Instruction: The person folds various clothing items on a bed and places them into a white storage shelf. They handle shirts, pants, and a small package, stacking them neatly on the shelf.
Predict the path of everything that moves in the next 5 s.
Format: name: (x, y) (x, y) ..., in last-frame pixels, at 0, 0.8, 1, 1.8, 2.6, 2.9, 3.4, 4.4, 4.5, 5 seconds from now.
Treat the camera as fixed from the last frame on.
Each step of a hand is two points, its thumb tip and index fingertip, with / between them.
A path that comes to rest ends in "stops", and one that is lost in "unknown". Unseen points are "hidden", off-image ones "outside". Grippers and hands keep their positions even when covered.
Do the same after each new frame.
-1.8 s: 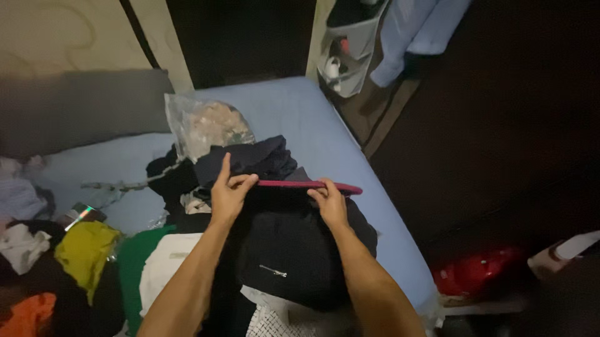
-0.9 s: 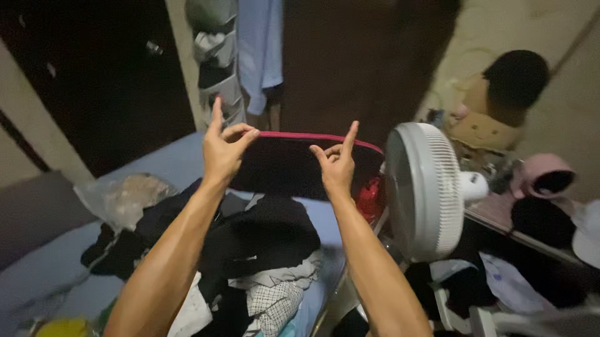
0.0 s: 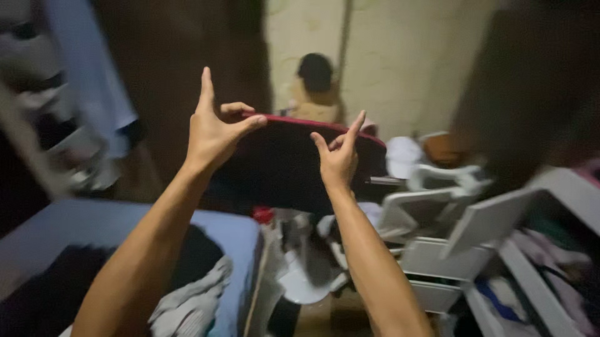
navy laptop sleeve with red trim: (286, 166) (553, 189) outside outside outside outside outside outside outside outside
left hand: (262, 121)/(200, 69) (561, 130)/(515, 77) outside/(572, 81) outside outside outside outside outside outside outside
right hand: (313, 134)/(369, 114) outside outside outside outside unknown

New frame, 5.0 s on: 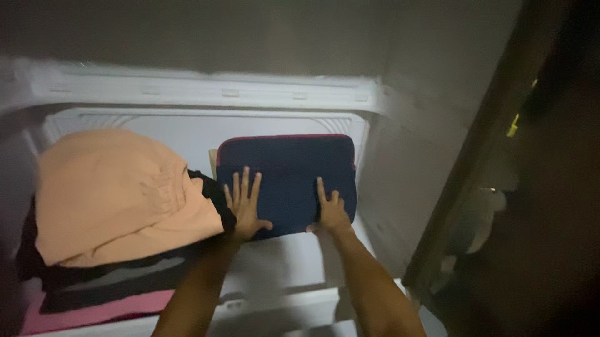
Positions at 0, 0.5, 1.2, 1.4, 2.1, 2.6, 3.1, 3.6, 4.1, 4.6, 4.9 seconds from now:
left hand: (272, 230)/(257, 174) (276, 235)/(253, 179) (259, 275)/(196, 219) (216, 330)/(118, 272) unknown
right hand: (308, 235)/(320, 178) (298, 233)/(330, 178) (273, 277)/(320, 206) outside/(289, 234) unknown

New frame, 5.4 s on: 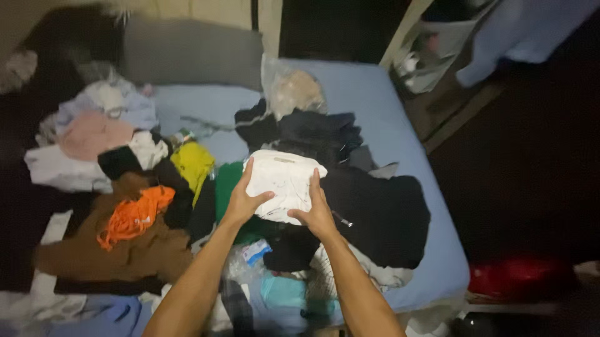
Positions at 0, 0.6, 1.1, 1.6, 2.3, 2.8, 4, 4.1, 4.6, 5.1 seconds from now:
folded white garment: (283, 185) (339, 176) (382, 215) outside hidden hidden hidden hidden hidden hidden
left hand: (272, 196)/(251, 159) (332, 213)/(321, 152) (370, 254)/(374, 183) outside unknown
right hand: (289, 216)/(318, 169) (356, 227)/(415, 186) (388, 280)/(474, 252) outside unknown

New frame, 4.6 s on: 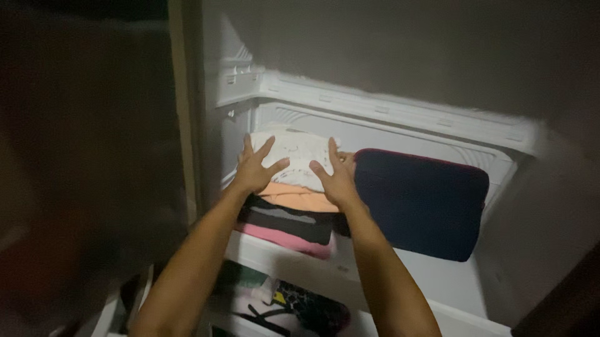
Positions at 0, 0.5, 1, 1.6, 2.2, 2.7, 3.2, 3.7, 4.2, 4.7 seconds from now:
left hand: (287, 166)/(271, 139) (240, 188)/(203, 143) outside unknown
right hand: (311, 165)/(331, 140) (277, 199)/(319, 154) outside/(161, 217) unknown

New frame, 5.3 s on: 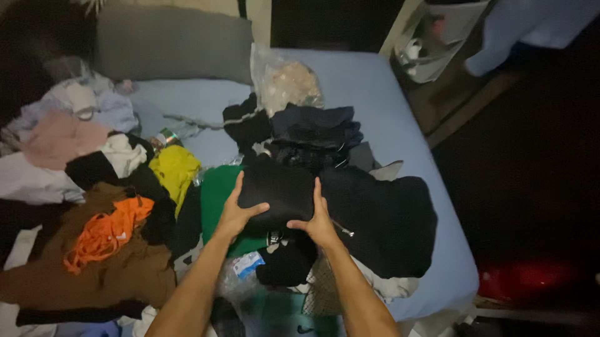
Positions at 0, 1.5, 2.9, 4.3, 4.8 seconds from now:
folded black garment: (277, 193) outside hidden hidden hidden
left hand: (268, 209)/(242, 172) outside unknown
right hand: (287, 227)/(319, 178) outside unknown

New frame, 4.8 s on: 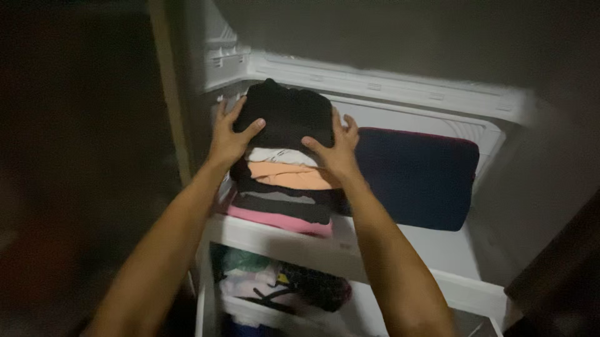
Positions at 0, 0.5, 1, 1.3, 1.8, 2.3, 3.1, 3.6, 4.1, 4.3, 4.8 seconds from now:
folded black garment: (284, 117) (278, 130) (278, 130) hidden hidden hidden hidden hidden hidden hidden hidden
left hand: (263, 125)/(244, 97) (212, 168)/(167, 113) unknown
right hand: (301, 144)/(334, 108) (258, 171)/(321, 118) outside unknown

